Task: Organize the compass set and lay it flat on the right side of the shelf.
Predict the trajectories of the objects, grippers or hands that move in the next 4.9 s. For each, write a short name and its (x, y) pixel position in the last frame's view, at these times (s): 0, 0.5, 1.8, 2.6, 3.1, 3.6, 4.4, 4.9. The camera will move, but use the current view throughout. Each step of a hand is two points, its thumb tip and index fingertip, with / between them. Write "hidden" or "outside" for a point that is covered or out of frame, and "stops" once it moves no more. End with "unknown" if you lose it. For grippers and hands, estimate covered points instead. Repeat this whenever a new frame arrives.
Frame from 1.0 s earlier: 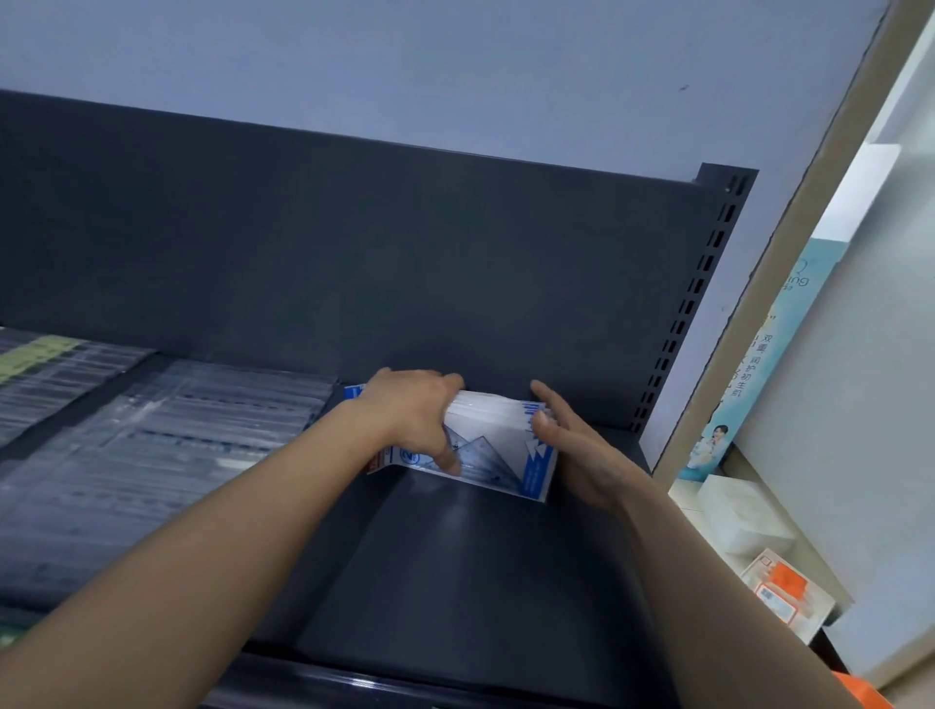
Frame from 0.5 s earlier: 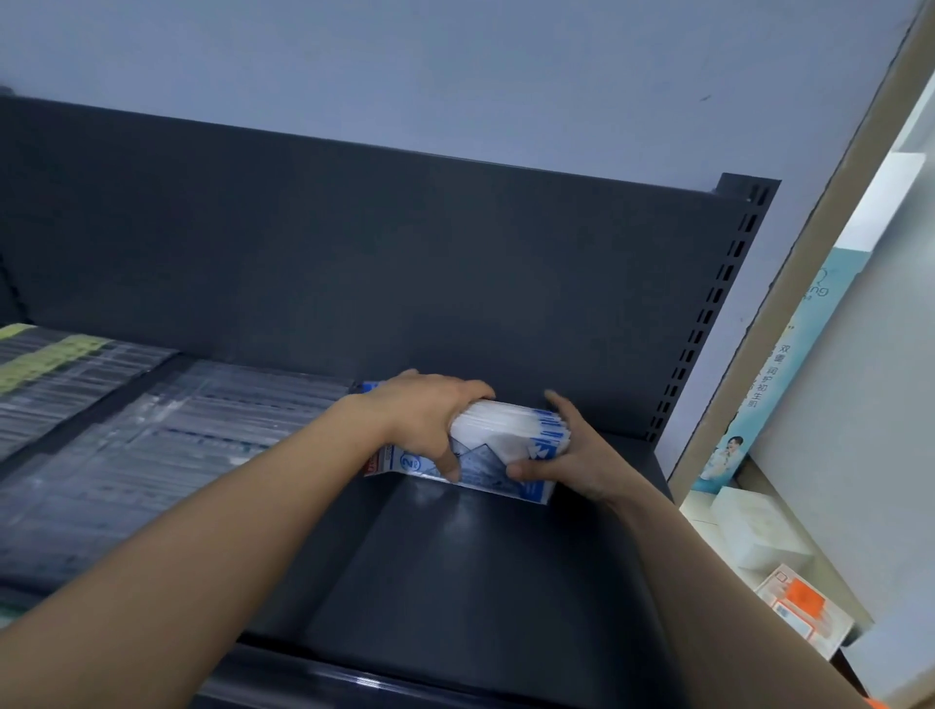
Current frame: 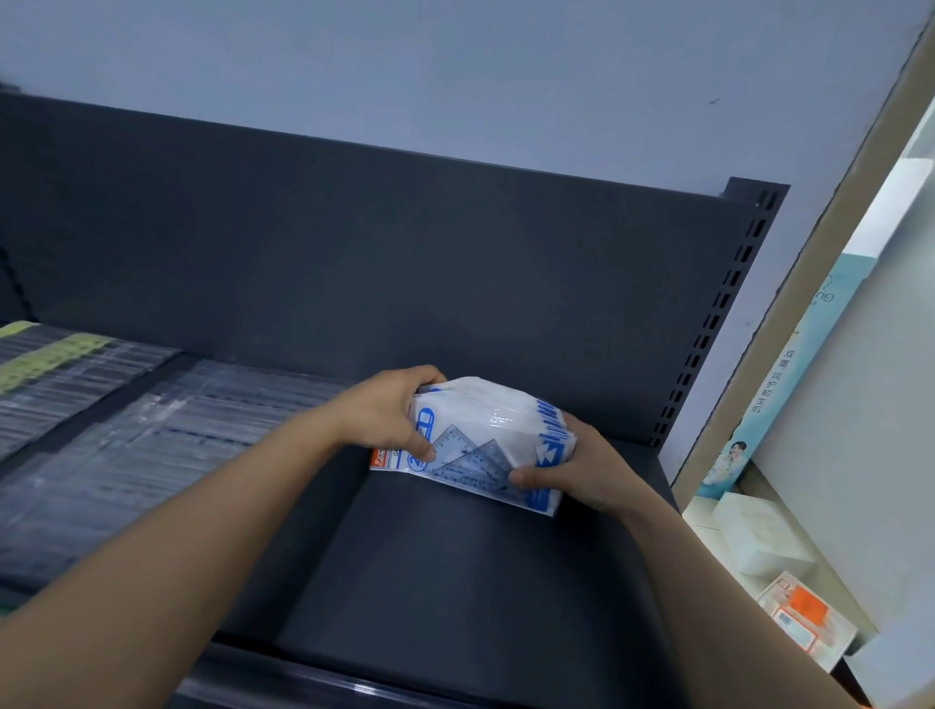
stack of blue and white geometry set packets: (475, 444) (484, 442) (515, 452) (511, 451) (507, 463) (507, 490) (497, 506) (496, 515)
left hand: (429, 460)/(444, 402) (440, 464)/(435, 372) (466, 475)/(467, 425) (462, 482)/(452, 391) (475, 462)/(422, 351) (506, 470)/(489, 407) (489, 482)/(470, 423) (481, 515)/(461, 456)
right hand: (516, 488)/(520, 431) (528, 498)/(536, 423) (553, 499)/(577, 426) (548, 475)/(578, 425) (538, 470)/(601, 410) (539, 440)/(551, 416) (522, 457)/(527, 430) (525, 508)/(537, 466)

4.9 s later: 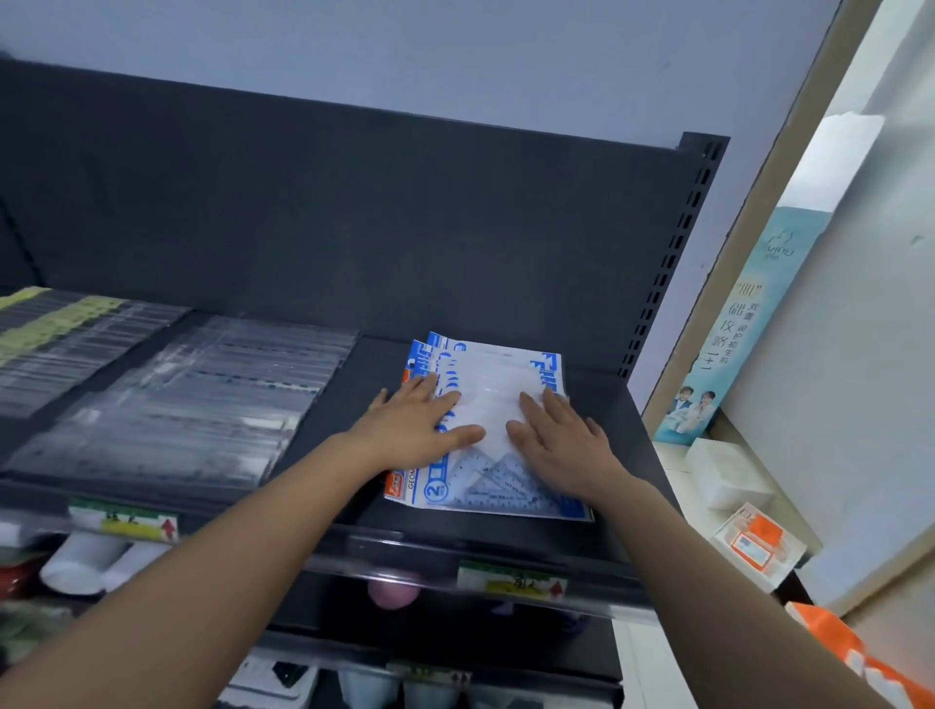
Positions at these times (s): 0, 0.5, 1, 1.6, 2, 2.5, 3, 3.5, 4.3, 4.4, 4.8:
stack of blue and white geometry set packets: (489, 428) (481, 441) (483, 442) (484, 449) (482, 449) (484, 454) (481, 454) (483, 452) (474, 445) (475, 447) (483, 446)
left hand: (477, 425)/(458, 384) (461, 431)/(441, 380) (445, 372)/(426, 354) (446, 354)/(424, 324) (453, 351)/(422, 322) (451, 354)/(427, 321) (444, 361)/(429, 327) (448, 366)/(442, 363) (461, 484)/(463, 393) (461, 489)/(461, 400) (472, 451)/(447, 369)
right hand: (514, 419)/(522, 390) (531, 420)/(539, 399) (544, 376)/(553, 368) (555, 365)/(564, 367) (561, 365)/(555, 382) (552, 360)/(563, 352) (546, 365)/(541, 373) (532, 369)/(533, 348) (486, 444)/(515, 394) (488, 452)/(520, 400) (521, 429)/(535, 382)

